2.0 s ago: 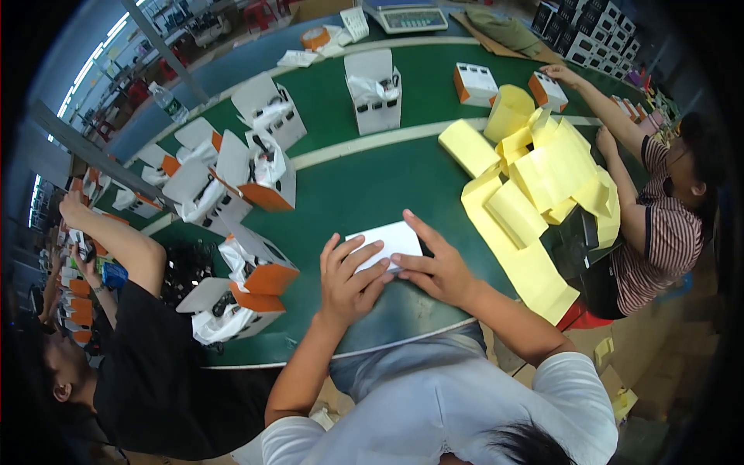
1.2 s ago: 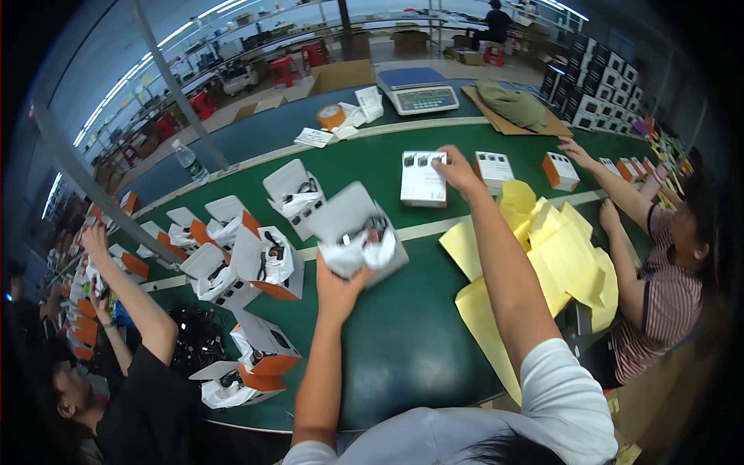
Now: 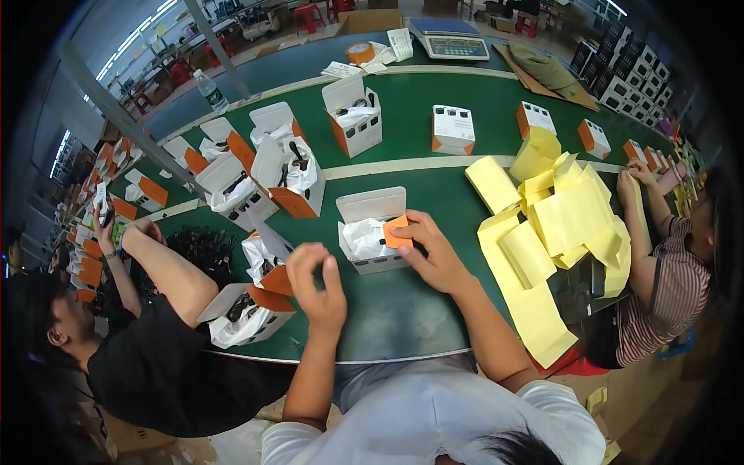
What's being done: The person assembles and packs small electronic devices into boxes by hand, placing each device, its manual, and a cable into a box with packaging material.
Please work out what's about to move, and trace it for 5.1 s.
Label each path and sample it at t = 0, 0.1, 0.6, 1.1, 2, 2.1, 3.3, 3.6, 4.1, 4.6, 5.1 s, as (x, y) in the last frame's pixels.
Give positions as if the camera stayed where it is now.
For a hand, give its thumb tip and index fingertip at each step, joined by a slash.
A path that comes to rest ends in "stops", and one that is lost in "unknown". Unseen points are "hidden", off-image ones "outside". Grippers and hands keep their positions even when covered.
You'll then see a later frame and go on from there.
white and orange product box: (374, 234) (375, 232) (369, 234) (371, 235) (374, 228) (377, 225) (470, 132) stops
white and orange product box: (353, 116) (353, 116) (353, 116) (353, 116) (353, 116) (353, 116) (365, 231) (364, 236) (365, 239) (375, 247) (378, 246)
left hand: (344, 257)/(336, 246) (355, 243)/(345, 231) (359, 238)/(353, 223) (365, 260)/(375, 241) (374, 260)/(377, 241) (375, 257)/(377, 239) (378, 278)/(361, 250) (373, 278)/(373, 258) (362, 249)/(352, 224) (371, 276)/(374, 254) (370, 277)/(376, 260)
right hand: (402, 249)/(394, 230) (401, 244)/(394, 224) (398, 246)/(393, 217) (396, 263)/(384, 230) (403, 260)/(393, 230) (406, 254)/(396, 226) (403, 267)/(412, 231) (405, 268)/(410, 237) (408, 244)/(406, 213) (405, 270)/(395, 247) (397, 279)/(394, 248)

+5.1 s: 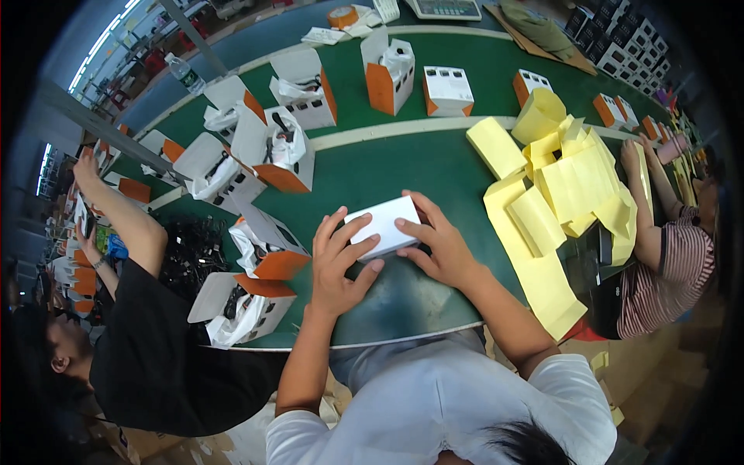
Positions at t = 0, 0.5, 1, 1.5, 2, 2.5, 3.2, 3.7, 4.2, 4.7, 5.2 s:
white and orange product box: (382, 228) (471, 115) (390, 95) (479, 83) stops
white and orange product box: (388, 72) (387, 56) (371, 188) (372, 212) (370, 215) (371, 222) (378, 226) (377, 224) (405, 218) (426, 200) (436, 126)
white and orange product box: (303, 88) (303, 88) (303, 88) (303, 88) (303, 88) (303, 88) (303, 88) (303, 88) (303, 88) (417, 75) (332, 200)
left hand: (373, 255)/(378, 236) (399, 84)/(354, 61) (375, 241)/(322, 186) (404, 255)/(391, 222) (357, 230)/(358, 230) (370, 222)/(346, 186) (369, 254)/(374, 232) (375, 253)/(372, 235) (370, 154)/(360, 131) (414, 111)/(380, 80) (364, 234)/(319, 212)
right hand: (401, 254)/(397, 222) (481, 117)/(491, 92) (394, 93)/(407, 77) (411, 227)/(409, 191) (401, 221)/(398, 203) (399, 219)/(391, 180) (403, 245)/(386, 222) (401, 248)/(390, 226) (412, 250)/(404, 221) (431, 242)/(433, 211) (453, 136)/(462, 102)

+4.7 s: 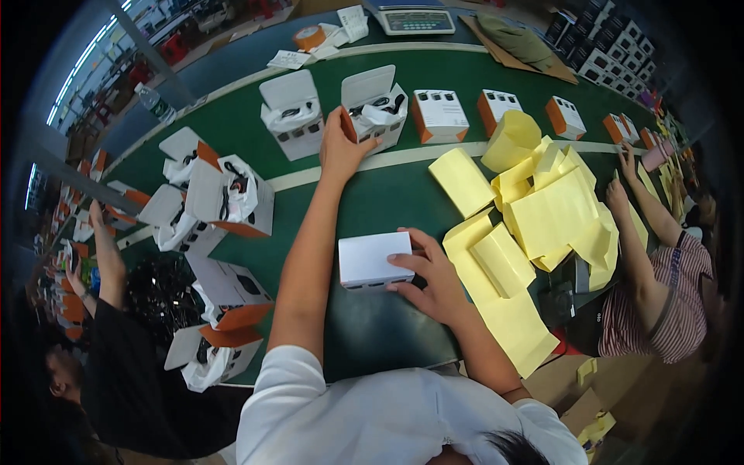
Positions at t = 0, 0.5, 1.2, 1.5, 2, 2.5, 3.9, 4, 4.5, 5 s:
white and orange product box: (375, 259) (394, 173) (456, 121) stops
white and orange product box: (374, 110) (274, 267) (284, 276) (281, 306) (281, 318) (274, 316) (298, 312) (299, 308) (385, 157) (416, 123)
white and orange product box: (293, 115) (293, 115) (313, 116) (337, 121) stops
left hand: (380, 141)/(345, 108) (327, 277)/(282, 255) (336, 290)/(287, 264) (342, 306)/(292, 264) (346, 311)/(336, 286) (316, 300)/(306, 287) (326, 311)/(326, 293) (333, 313)/(333, 298) (339, 306)/(326, 290) (343, 303)/(345, 292)
right hand: (392, 287)/(391, 259) (413, 176)/(424, 137) (332, 135)/(338, 93) (330, 174)/(336, 146) (353, 298)/(348, 269) (348, 283)/(342, 252) (352, 305)/(337, 283) (353, 305)/(339, 286) (423, 125)/(428, 88) (412, 111)/(420, 75)

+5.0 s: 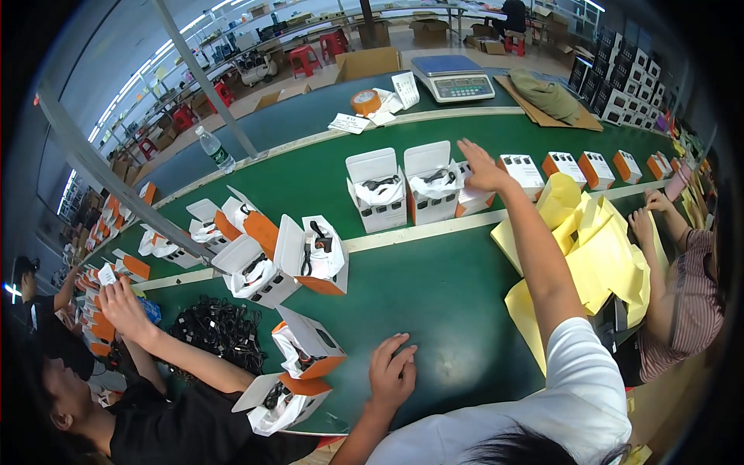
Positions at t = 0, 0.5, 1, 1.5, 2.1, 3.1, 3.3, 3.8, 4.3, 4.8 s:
white and orange product box: (473, 189) (543, 199) stops
white and orange product box: (432, 183) (436, 220) (416, 357) (415, 359) (419, 376) (417, 361) (404, 294) (395, 198) (440, 240) (440, 240)
white and orange product box: (377, 189) (377, 189) (377, 189) (377, 189) (377, 189) (377, 189) (377, 189) (457, 176) (433, 308) (446, 341)
left hand: (410, 356)/(414, 346) (410, 365)/(410, 356) (430, 371)/(426, 348) (397, 370)/(397, 359) (406, 382)/(408, 363) (410, 374)/(381, 340) (397, 299)/(359, 279) (380, 194)/(366, 189) (452, 347)/(449, 318) (421, 366)/(419, 341)
right hand: (464, 177)/(468, 142) (470, 246)/(468, 205) (442, 375)/(451, 341) (438, 370)/(430, 353) (435, 383)/(429, 356) (434, 376)/(426, 348) (465, 241)/(472, 190) (465, 198)/(469, 163) (448, 337)/(476, 279) (449, 361)/(453, 332)

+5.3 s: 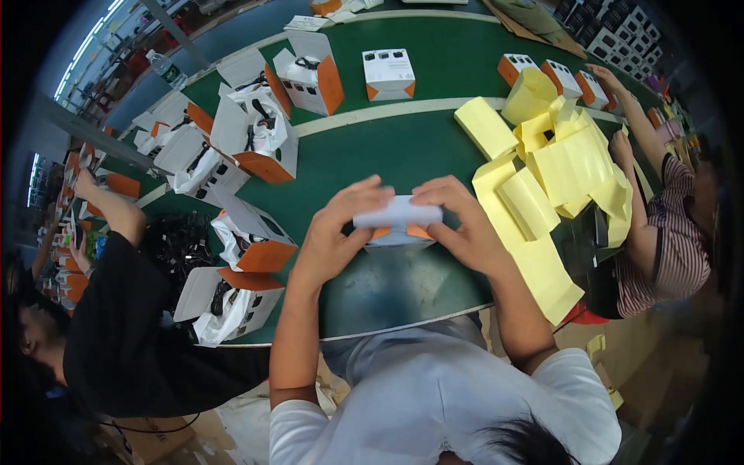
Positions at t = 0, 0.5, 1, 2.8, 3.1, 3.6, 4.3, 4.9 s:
white and orange product box: (398, 220) (399, 228) (397, 225) (481, 70) stops
white and orange product box: (309, 73) (309, 73) (309, 73) (341, 230) (340, 235) (334, 253) (338, 247) (351, 240)
left hand: (377, 235)/(384, 202) (386, 256)/(392, 232) (394, 263)/(397, 238) (347, 262)/(317, 236) (336, 233)/(317, 202) (349, 260)/(350, 236) (353, 264)/(359, 244) (356, 265)/(353, 247)
right hand: (421, 234)/(415, 197) (420, 250)/(414, 225) (414, 256)/(412, 227) (387, 259)/(391, 226) (383, 245)/(383, 210) (383, 256)/(373, 226) (384, 265)/(368, 231) (384, 257)/(368, 230)

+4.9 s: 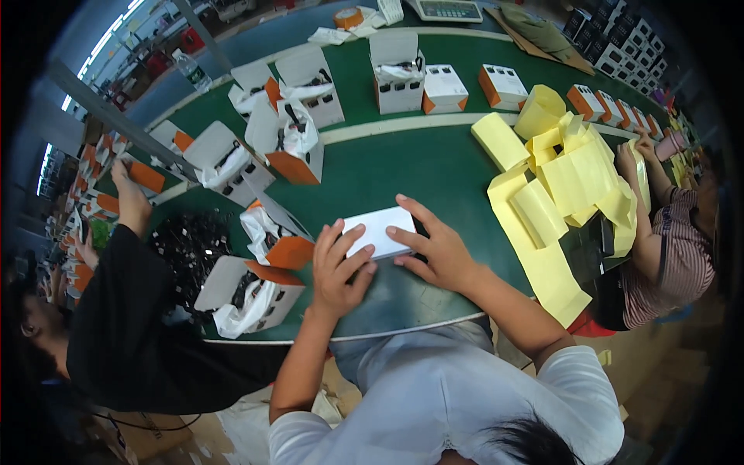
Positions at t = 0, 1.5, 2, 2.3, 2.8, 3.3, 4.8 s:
white and orange product box: (379, 234) (431, 82) stops
white and orange product box: (398, 72) (405, 198) (395, 232) (399, 226) (396, 226) (389, 240) (392, 224)
white and orange product box: (309, 85) (309, 85) (309, 85) (309, 85) (309, 85) (309, 85) (429, 76)
left hand: (374, 267)/(372, 248) (383, 237)/(363, 213) (376, 242)/(373, 224) (357, 254)/(358, 234) (374, 224)/(356, 201) (379, 268)/(384, 242) (392, 261)/(356, 221)
right hand: (401, 259)/(388, 232) (406, 240)/(440, 194) (403, 271)/(418, 229) (406, 268)/(413, 230) (424, 232)/(428, 200) (411, 269)/(405, 241) (435, 94)/(462, 58)

